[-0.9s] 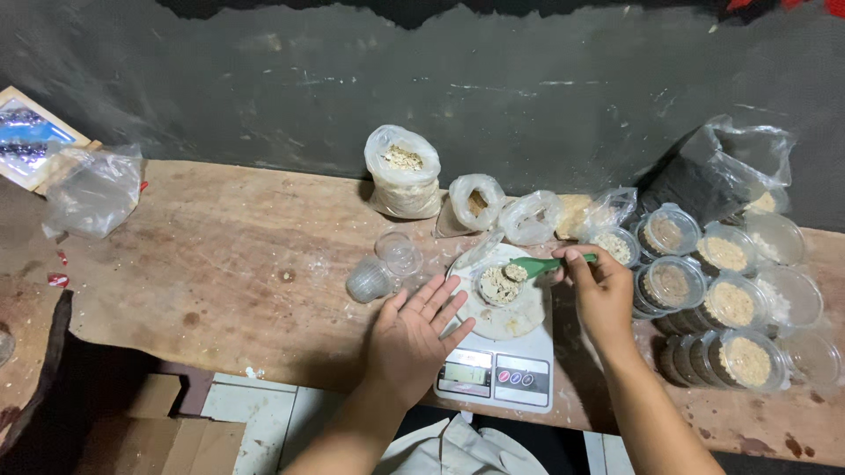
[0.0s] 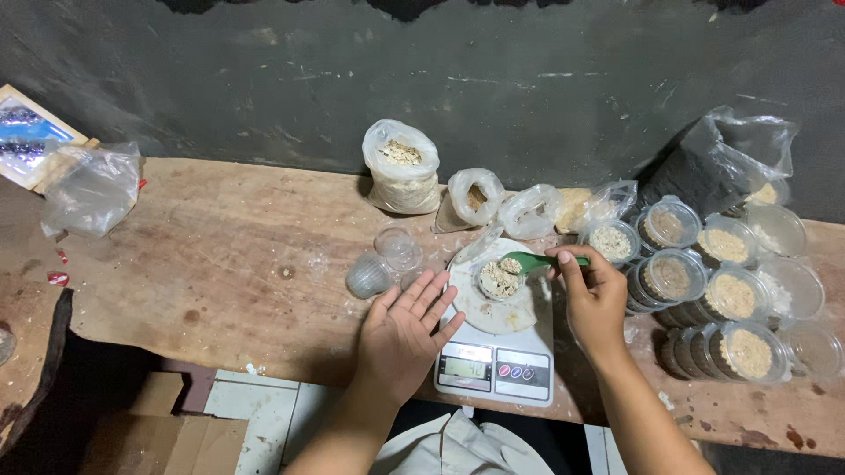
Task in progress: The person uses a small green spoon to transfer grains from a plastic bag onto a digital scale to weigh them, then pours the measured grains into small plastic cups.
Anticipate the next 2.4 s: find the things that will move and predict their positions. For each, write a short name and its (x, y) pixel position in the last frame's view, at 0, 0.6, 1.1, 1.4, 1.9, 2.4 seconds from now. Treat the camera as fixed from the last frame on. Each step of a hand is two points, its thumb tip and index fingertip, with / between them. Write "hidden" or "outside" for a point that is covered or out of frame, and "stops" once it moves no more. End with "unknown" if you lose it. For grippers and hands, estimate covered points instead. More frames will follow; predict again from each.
small green spoon: (540, 261) (543, 260) (543, 266) (548, 254) (448, 124) (575, 204)
left hand: (395, 287)/(433, 270) (391, 288)/(429, 270) (389, 288)/(428, 271) (389, 289)/(426, 270) (374, 296)/(413, 275) (373, 294)/(411, 272)
right hand: (563, 254)/(550, 251) (573, 247)/(560, 249) (571, 254)/(558, 255) (579, 246)/(565, 243) (471, 104)/(458, 106) (613, 200)/(595, 197)

